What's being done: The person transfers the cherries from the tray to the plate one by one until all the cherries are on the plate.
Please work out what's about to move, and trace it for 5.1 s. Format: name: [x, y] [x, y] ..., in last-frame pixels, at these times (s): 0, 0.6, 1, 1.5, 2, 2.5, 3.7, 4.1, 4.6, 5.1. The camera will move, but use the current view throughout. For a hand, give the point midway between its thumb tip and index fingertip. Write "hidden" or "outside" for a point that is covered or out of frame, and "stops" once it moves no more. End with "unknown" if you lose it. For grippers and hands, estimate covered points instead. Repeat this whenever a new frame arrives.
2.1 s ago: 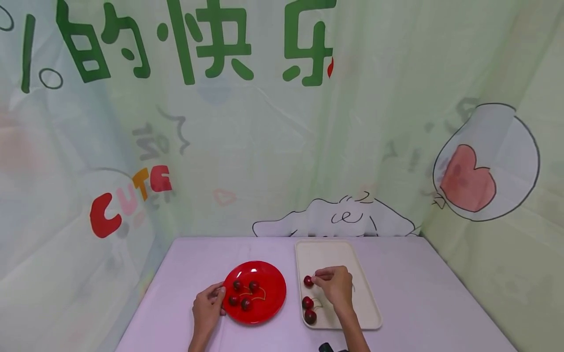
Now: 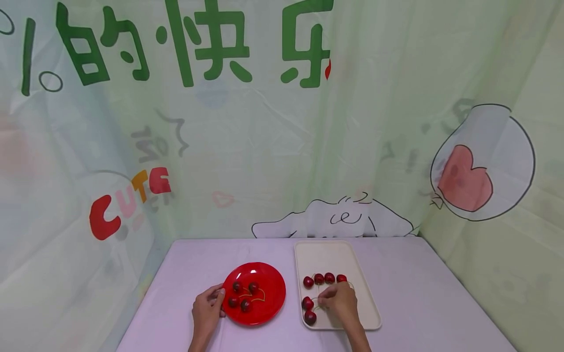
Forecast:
pair of joined cherries: [309, 311] [309, 307] [310, 306] [309, 303] [305, 300] [298, 298] [278, 298] [272, 297] [268, 297] [264, 297]
right hand: [332, 298] [333, 296] [334, 296] [333, 295] [331, 292] [325, 292] [305, 290] [299, 287] [294, 286] [291, 284]

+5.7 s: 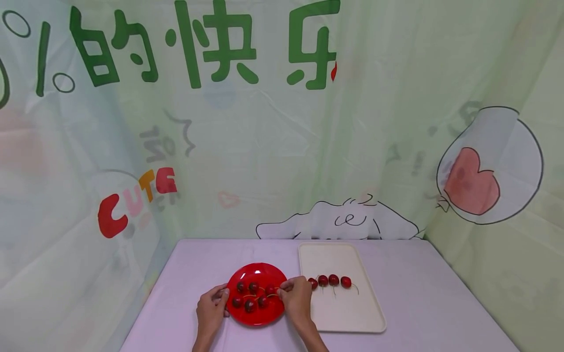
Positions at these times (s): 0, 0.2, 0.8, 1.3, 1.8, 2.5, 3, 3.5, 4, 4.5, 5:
right hand: [292, 285] [291, 287] [290, 288] [290, 287] [300, 281] [343, 275] [367, 278] [372, 286] stops

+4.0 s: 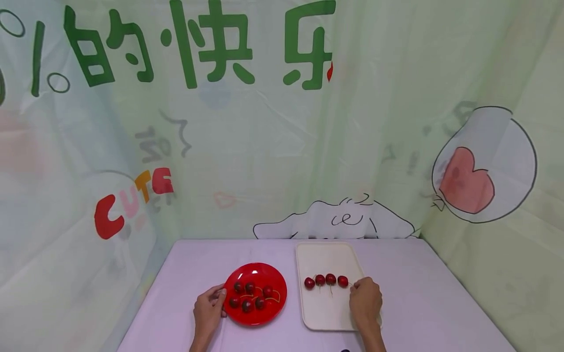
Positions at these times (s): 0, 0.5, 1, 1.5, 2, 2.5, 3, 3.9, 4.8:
single red cherry: [343, 282] [343, 282] [343, 282] [344, 282] [345, 280] [344, 277] [338, 273] [319, 272] [298, 273]
right hand: [368, 286] [369, 288] [369, 288] [370, 288] [370, 286] [369, 282] [364, 279] [343, 278] [322, 279]

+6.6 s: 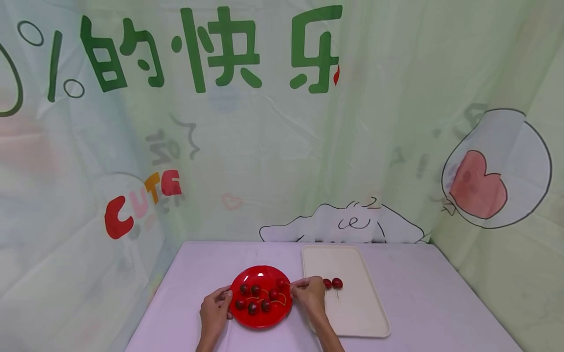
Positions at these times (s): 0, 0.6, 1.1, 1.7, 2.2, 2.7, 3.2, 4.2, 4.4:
right hand: [304, 286] [302, 287] [302, 287] [304, 284] [319, 282] [337, 283] [350, 288] [352, 297] [355, 297]

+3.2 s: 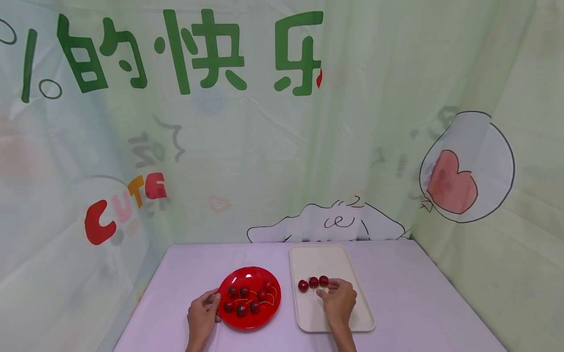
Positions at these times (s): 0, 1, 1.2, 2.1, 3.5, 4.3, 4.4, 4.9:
single red cherry: [323, 281] [323, 281] [323, 281] [326, 282] [326, 276] [315, 273] [313, 272] [304, 270]
right hand: [337, 284] [339, 293] [341, 293] [347, 295] [347, 288] [336, 282] [334, 282] [325, 279]

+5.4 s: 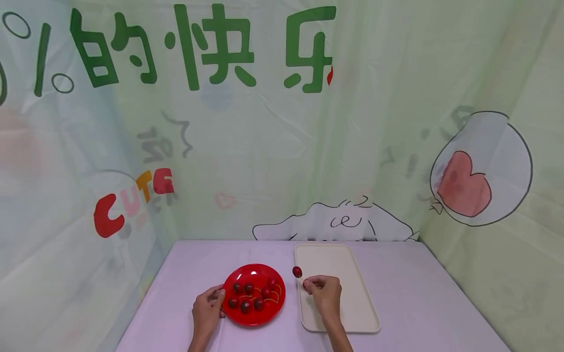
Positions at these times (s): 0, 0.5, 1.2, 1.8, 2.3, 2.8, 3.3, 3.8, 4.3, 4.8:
single red cherry: [297, 272] [284, 276] [269, 279] [265, 280] [263, 282] stops
right hand: [318, 281] [306, 282] [292, 281] [287, 281] [285, 282] [285, 285] [290, 282] [303, 274] [321, 275] [330, 280]

